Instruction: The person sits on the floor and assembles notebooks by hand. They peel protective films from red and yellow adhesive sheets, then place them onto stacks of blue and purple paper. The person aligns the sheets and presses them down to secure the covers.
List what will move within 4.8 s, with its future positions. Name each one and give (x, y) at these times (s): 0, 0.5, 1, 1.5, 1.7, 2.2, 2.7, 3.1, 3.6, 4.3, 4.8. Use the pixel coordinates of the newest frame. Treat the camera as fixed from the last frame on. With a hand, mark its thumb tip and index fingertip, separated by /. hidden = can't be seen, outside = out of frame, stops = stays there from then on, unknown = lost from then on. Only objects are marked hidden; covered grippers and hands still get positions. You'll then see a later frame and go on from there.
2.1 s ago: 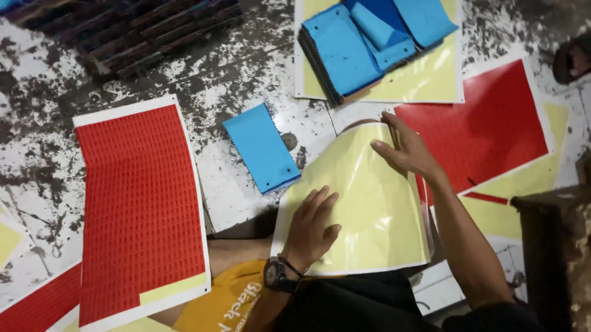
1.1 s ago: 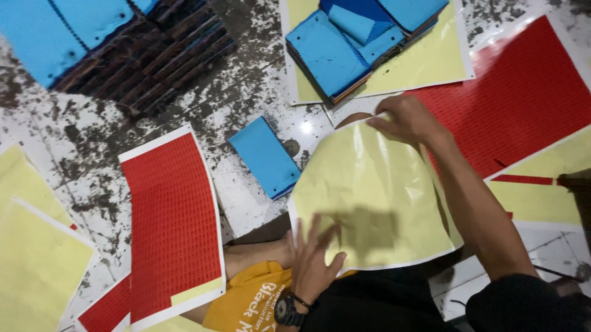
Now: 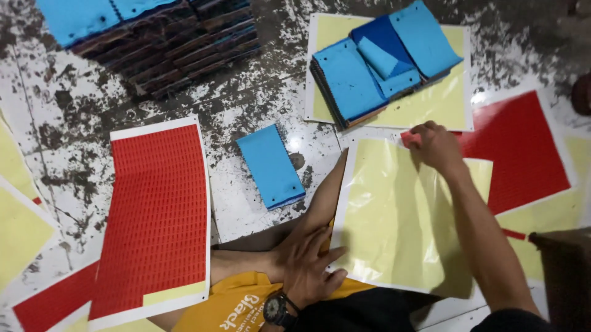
blue-topped fabric swatch stack: (348, 81) (347, 84) (348, 84) (344, 87) (347, 87) (346, 90) (339, 91) (326, 92) (332, 88) (335, 99) (330, 110)
left hand: (342, 269)/(345, 249) (320, 268)/(316, 247) (312, 217)/(311, 209) (316, 59)/(311, 54) (330, 53)/(316, 55) (327, 69)/(319, 74) (321, 67)/(311, 79) (313, 89)/(298, 97) (329, 88)/(306, 89) (314, 87)/(304, 92) (317, 109)/(304, 101)
right hand: (409, 141)/(411, 133) (358, 106)/(384, 101) (360, 96)/(369, 109) (358, 109)/(363, 116) (359, 107)/(365, 116) (362, 94)/(365, 106) (355, 86)/(360, 98) (347, 66)/(363, 75) (345, 90)/(326, 112) (340, 91)/(330, 117) (360, 83)/(342, 95)

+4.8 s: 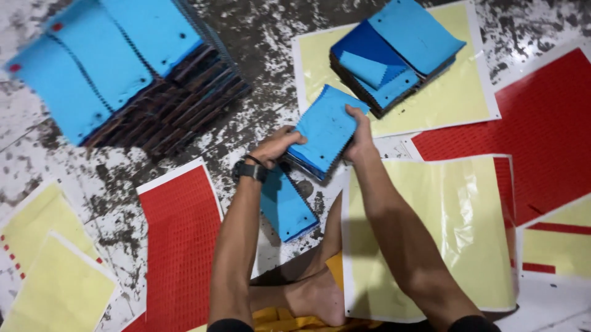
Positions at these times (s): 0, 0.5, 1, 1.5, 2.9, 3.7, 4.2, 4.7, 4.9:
blue-topped fabric swatch stack: (326, 131) (314, 177) (281, 197) (274, 195) (274, 204) stops
left hand: (305, 140)/(295, 131) (304, 233)/(262, 203) (266, 255)/(262, 237) (260, 248)/(254, 227) (240, 193)/(231, 184) (227, 192)/(227, 194) (231, 192)/(241, 182) (249, 162)/(246, 154) (316, 114)/(317, 105)
right hand: (344, 103)/(334, 114) (306, 135)/(302, 138) (256, 169)/(265, 167) (246, 168)/(261, 164) (248, 179)/(249, 150) (246, 170)/(250, 161) (251, 159)/(256, 146) (357, 90)/(366, 74) (370, 81)/(389, 64)

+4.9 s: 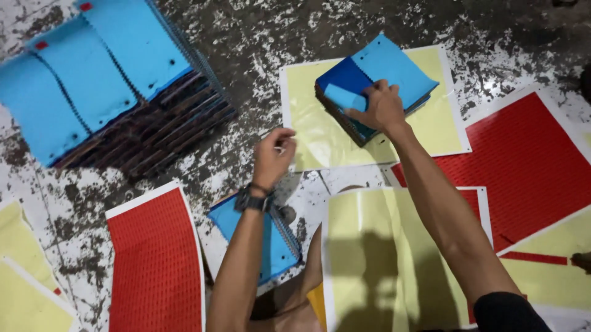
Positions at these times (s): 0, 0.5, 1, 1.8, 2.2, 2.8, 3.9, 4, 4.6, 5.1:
blue-topped fabric swatch stack: (353, 97) (355, 89) (355, 91) (348, 100) (330, 147) (246, 238) (247, 235) (255, 231) (239, 237) (239, 237)
left hand: (294, 140)/(296, 131) (334, 109)/(328, 99) (341, 105)/(322, 97) (338, 119)/(336, 126) (325, 179)/(311, 165) (242, 281)/(228, 259) (198, 225)/(195, 205) (216, 218)/(208, 199) (266, 181)/(256, 160) (362, 132)/(339, 132)
right hand: (347, 110)/(365, 95) (361, 49)/(364, 28) (388, 117)/(398, 104) (382, 77)/(361, 110) (325, 119)/(322, 119) (226, 213)/(230, 205) (247, 184)/(238, 166) (257, 178)/(248, 162) (358, 139)/(362, 124) (383, 139)/(391, 121)

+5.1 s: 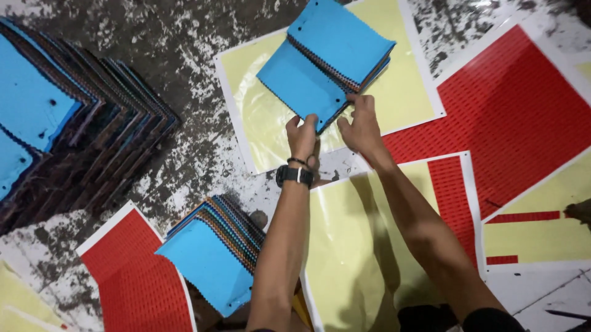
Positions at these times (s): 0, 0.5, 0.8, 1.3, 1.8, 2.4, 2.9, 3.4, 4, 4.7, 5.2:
blue-topped fabric swatch stack: (303, 85) (287, 95) (297, 129) (258, 240) (201, 269) (187, 277) (198, 258) (200, 262) (182, 275) (197, 246) (178, 271)
left hand: (317, 117)/(297, 117) (285, 120)/(279, 127) (295, 154)/(284, 147) (244, 328)/(222, 280) outside/(174, 306) outside/(168, 310) (157, 313)/(158, 283) (136, 306)/(136, 270) (133, 291)/(132, 259) (159, 245)/(154, 225) (150, 299)/(129, 296)
right hand: (342, 121)/(348, 98) (330, 92)/(318, 114) (278, 108)/(285, 114) (245, 206)/(237, 193) (175, 246)/(175, 240) (155, 260)/(157, 250) (199, 233)/(179, 210) (203, 232)/(193, 209) (154, 279)/(157, 234) (172, 257)/(172, 218) (194, 258)/(187, 241)

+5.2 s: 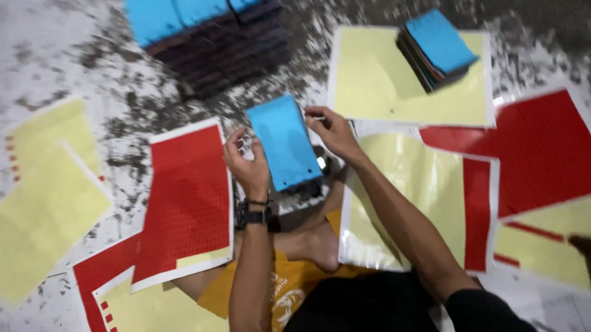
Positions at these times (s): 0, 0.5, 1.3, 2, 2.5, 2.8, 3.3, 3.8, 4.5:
yellow backing sheet with a band of red stickers: (417, 203) (419, 198) (386, 195) (370, 209) (364, 189) (368, 183) (364, 184) (360, 180) (362, 177)
left hand: (256, 140)/(243, 130) (361, 208)/(351, 182) (347, 219)/(345, 207) (367, 246)/(353, 210) (430, 251)/(422, 243) (414, 222)/(417, 203) (384, 214)/(389, 196) (398, 208)/(402, 202) (410, 210)/(408, 207)
right hand: (308, 120)/(306, 107) (392, 166)/(407, 150) (364, 164)/(382, 141) (398, 186)/(414, 172) (408, 165)/(394, 151) (427, 168)/(426, 152) (407, 208)/(424, 194) (411, 210)/(417, 207) (412, 217)/(409, 211)

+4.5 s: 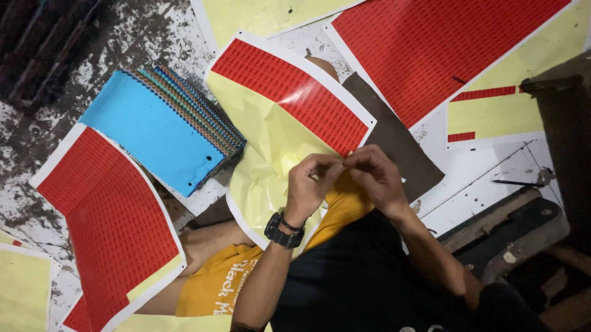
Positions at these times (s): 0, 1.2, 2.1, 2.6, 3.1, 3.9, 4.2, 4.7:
small red sticker: (347, 156) (336, 154) (310, 132) (307, 133) (299, 130) (298, 131) (293, 129) (296, 133)
small red sticker: hidden hidden hidden (347, 137) (327, 169) stops
left hand: (344, 166)/(341, 162) (338, 164)/(322, 138) (331, 168)/(308, 137) (332, 166)/(312, 141) (307, 166)/(295, 133) (287, 171)/(287, 139) (279, 171)/(277, 137) (281, 172)/(282, 140)
right hand: (351, 168)/(346, 163) (345, 153)/(351, 145) (343, 152)/(345, 145) (341, 141)/(351, 129) (331, 175)/(340, 166) (340, 151)/(346, 147) (310, 217)/(316, 209) (332, 131)/(338, 125)

